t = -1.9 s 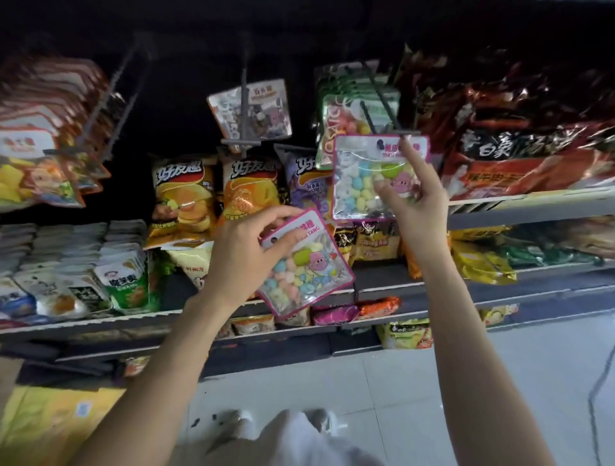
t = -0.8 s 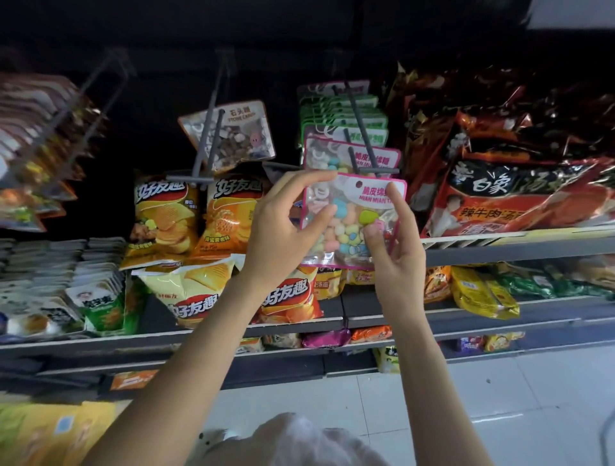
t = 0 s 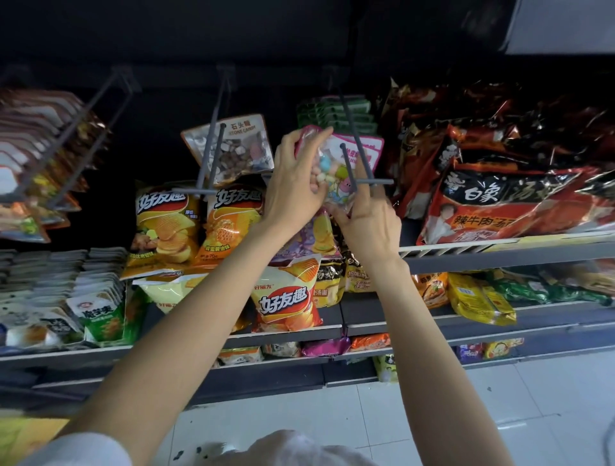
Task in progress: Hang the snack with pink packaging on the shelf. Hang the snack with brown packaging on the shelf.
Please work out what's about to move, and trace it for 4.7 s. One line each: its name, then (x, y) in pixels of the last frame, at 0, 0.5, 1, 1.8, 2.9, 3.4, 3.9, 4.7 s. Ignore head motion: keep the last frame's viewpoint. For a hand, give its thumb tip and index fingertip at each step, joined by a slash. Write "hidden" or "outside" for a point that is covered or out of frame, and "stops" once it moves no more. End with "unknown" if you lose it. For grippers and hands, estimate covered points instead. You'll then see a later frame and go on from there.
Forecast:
left hand: (319, 184)/(326, 129) (271, 233)/(272, 221) outside outside outside outside outside outside
right hand: (334, 201)/(361, 160) (339, 257)/(336, 242) (79, 441)/(64, 424) outside outside outside outside outside

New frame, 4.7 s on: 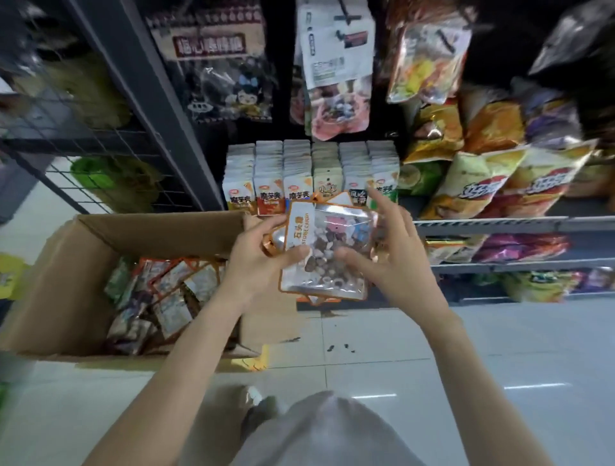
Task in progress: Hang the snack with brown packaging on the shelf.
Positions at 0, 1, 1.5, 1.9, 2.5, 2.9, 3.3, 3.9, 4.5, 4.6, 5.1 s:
brown stone candy packet: (327, 250) (587, 111) outside outside outside outside outside outside hidden hidden hidden
brown stone candy packet: hidden (539, 119) (570, 120) (571, 122) (572, 125) outside outside outside outside stops
brown stone candy packet: (277, 240) hidden hidden hidden (579, 74) (599, 94) outside outside (589, 97) (597, 103) outside
left hand: (312, 250)/(297, 215) (513, 100)/(524, 85) (543, 105)/(541, 92) (550, 103)/(545, 91) (544, 111)/(543, 91) (579, 105)/(562, 96) outside/(601, 84) outside/(595, 79) (553, 96)/(544, 88) (559, 99)/(549, 91) outside
right hand: (334, 250)/(358, 188) (599, 122)/outside outside outside outside/(612, 76) outside outside outside outside (608, 115)/outside outside

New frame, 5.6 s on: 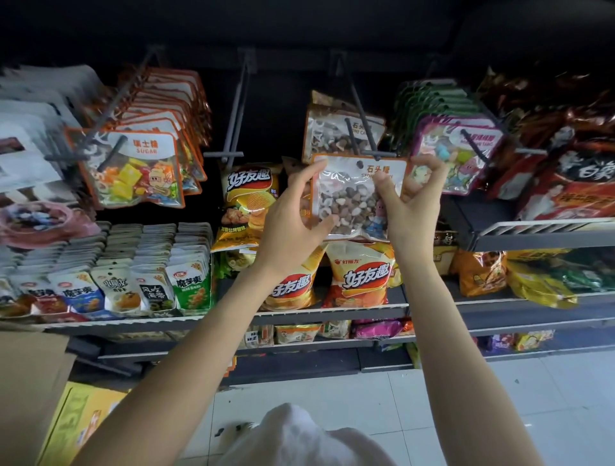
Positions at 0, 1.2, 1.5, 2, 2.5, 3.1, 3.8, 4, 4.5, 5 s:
brown stone candy packet: (358, 197) (346, 140) stops
left hand: (338, 215)/(323, 161) (185, 306)/(191, 294) outside outside outside outside outside outside outside outside
right hand: (381, 171)/(409, 163) (254, 290)/(252, 287) (125, 417)/(116, 397) outside outside outside outside outside outside outside/(27, 362)

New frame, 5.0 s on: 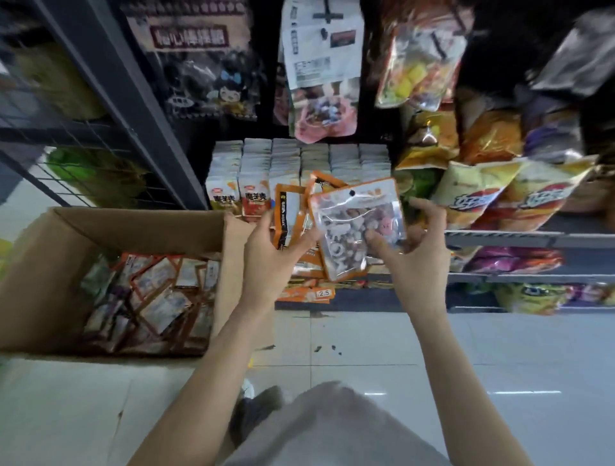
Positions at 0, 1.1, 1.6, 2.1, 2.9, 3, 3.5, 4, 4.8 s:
brown stone candy packet: (357, 229) outside outside outside outside outside outside hidden hidden
brown stone candy packet: (313, 216) (580, 116) (575, 116) (610, 127) outside outside outside outside outside
brown stone candy packet: (290, 226) (509, 117) (504, 119) (532, 122) (554, 111) (573, 101) (583, 96) (530, 122) outside
left hand: (322, 230)/(301, 210) (527, 126)/(517, 103) (526, 129)/(504, 110) (554, 137)/(532, 116) (605, 123)/(545, 106) (604, 123)/(579, 97) (614, 106)/(585, 86) (535, 130)/(517, 107) (594, 152)/outside
right hand: (368, 231)/(406, 205) outside outside (600, 139)/outside outside outside outside (614, 85)/outside outside

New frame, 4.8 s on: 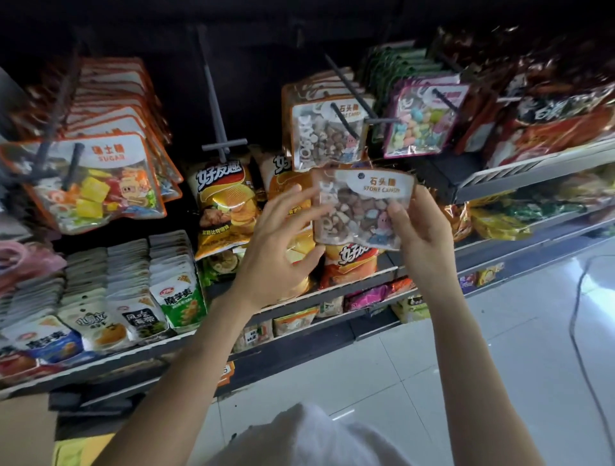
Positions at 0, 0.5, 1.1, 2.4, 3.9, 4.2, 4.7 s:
brown stone candy packet: (363, 208) (342, 166) (321, 125) hidden hidden hidden hidden
left hand: (325, 242)/(331, 200) (316, 185)/(312, 148) (307, 167)/(290, 112) outside outside outside outside
right hand: (392, 200)/(385, 189) (374, 159)/(384, 135) (327, 167)/(344, 131) outside outside outside outside

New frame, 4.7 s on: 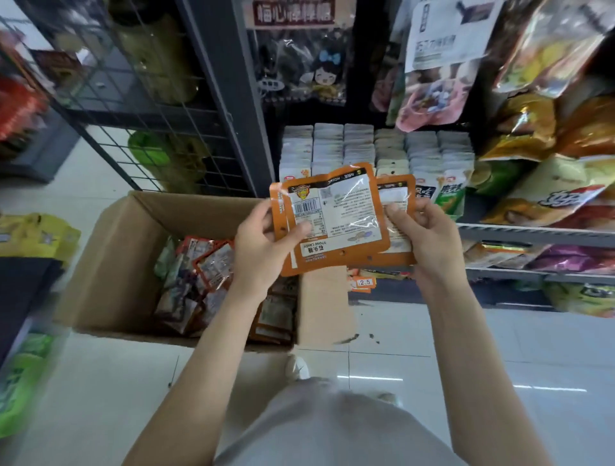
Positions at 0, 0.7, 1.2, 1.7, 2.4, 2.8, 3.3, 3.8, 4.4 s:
brown stone candy packet: (392, 221) outside outside outside outside outside stops
brown stone candy packet: (333, 217) (570, 249) outside outside outside outside outside outside outside
brown stone candy packet: (282, 216) (519, 249) hidden hidden outside outside outside outside outside
left hand: (309, 226)/(299, 204) (553, 242)/(538, 215) outside outside outside outside outside outside outside
right hand: (389, 204)/(396, 209) outside outside outside outside outside outside outside outside

